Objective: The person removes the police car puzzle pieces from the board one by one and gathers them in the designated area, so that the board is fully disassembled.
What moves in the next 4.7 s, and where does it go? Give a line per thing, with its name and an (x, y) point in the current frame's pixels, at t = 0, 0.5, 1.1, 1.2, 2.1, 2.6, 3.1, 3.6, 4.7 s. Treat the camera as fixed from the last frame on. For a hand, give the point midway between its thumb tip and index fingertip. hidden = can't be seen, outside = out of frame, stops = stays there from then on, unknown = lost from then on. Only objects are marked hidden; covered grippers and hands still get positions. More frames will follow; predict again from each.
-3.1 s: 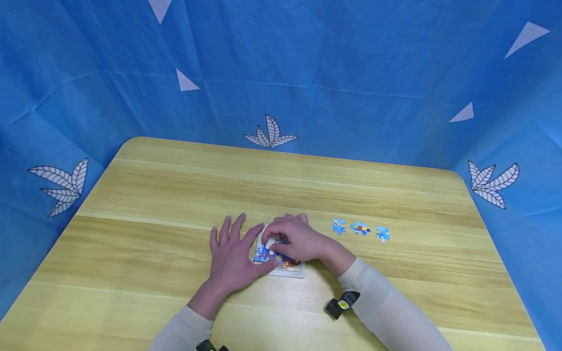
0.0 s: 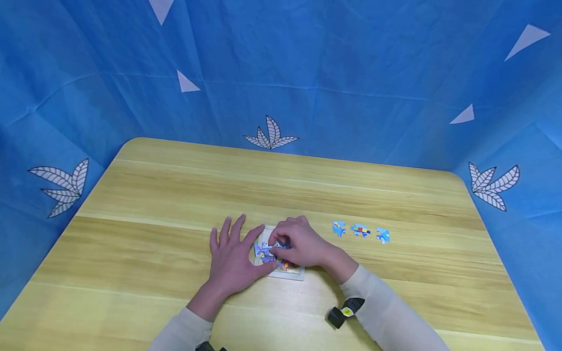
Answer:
blue puzzle edge piece with car eye: (264, 251) (273, 243) (312, 246) (317, 248) (341, 249) stops
right hand: (273, 248) (283, 244) (321, 249) (327, 251) (349, 251) (351, 251) (325, 246) (294, 248) (285, 251)

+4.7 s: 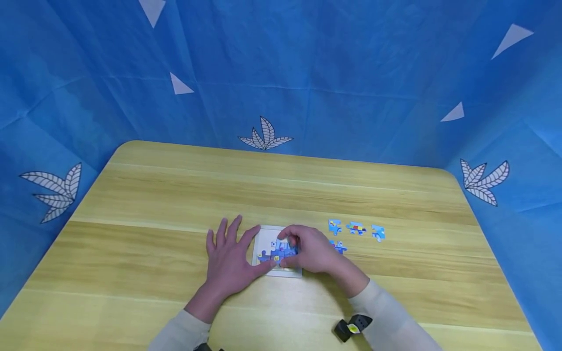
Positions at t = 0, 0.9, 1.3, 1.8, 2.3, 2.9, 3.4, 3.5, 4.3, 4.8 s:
blue puzzle piece with eye and yellow tab: (278, 249) (278, 248) (277, 248) (279, 251) (278, 251) (276, 242) (299, 238) (307, 239) (356, 248) (359, 251)
right hand: (281, 250) (285, 245) (283, 246) (281, 248) (281, 250) (284, 240) (307, 238) (315, 239) (362, 248) (366, 251)

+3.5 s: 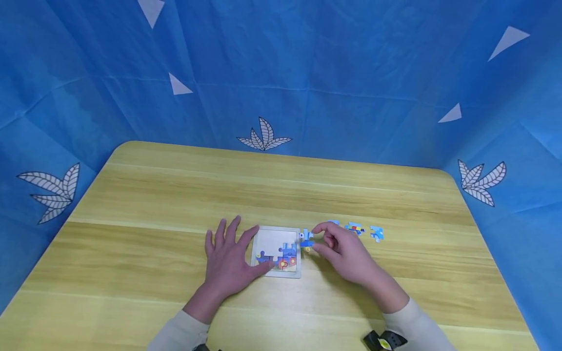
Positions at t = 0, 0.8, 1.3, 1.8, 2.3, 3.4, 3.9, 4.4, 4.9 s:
blue puzzle piece with eye and yellow tab: (306, 239) (354, 248) stops
right hand: (314, 240) (360, 248) (364, 251) (362, 253) (362, 252) (300, 251) stops

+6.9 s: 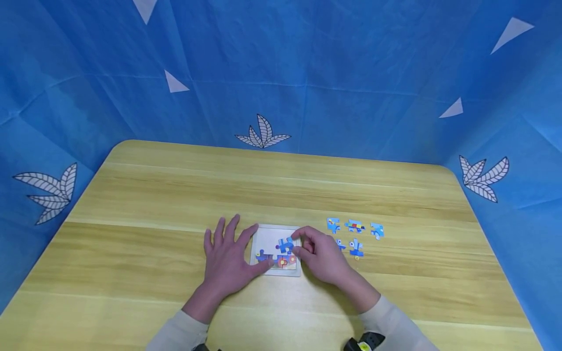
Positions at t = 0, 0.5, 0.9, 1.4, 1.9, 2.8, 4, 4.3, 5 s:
blue puzzle edge piece with red tab: (285, 246) (284, 246) (285, 246) (284, 246) (284, 241) (284, 239) (349, 240) (369, 245) (379, 252)
right hand: (295, 244) (296, 244) (293, 241) (292, 245) (293, 242) (293, 240) (357, 242) (376, 246) (388, 252)

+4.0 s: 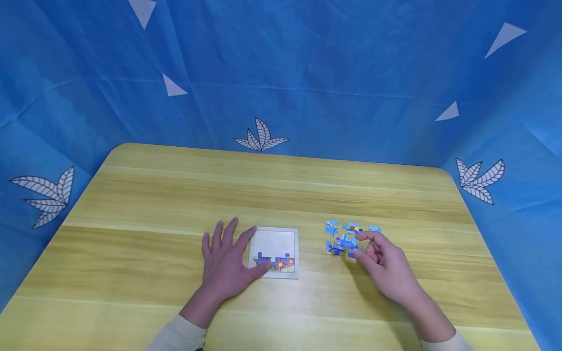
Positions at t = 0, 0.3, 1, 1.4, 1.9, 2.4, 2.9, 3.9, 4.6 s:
blue puzzle edge piece with red tab: (347, 242) (366, 247) (377, 254) stops
right hand: (355, 244) (374, 248) (385, 254) (384, 255) (385, 255) (357, 249) (310, 246) (270, 246) (269, 248)

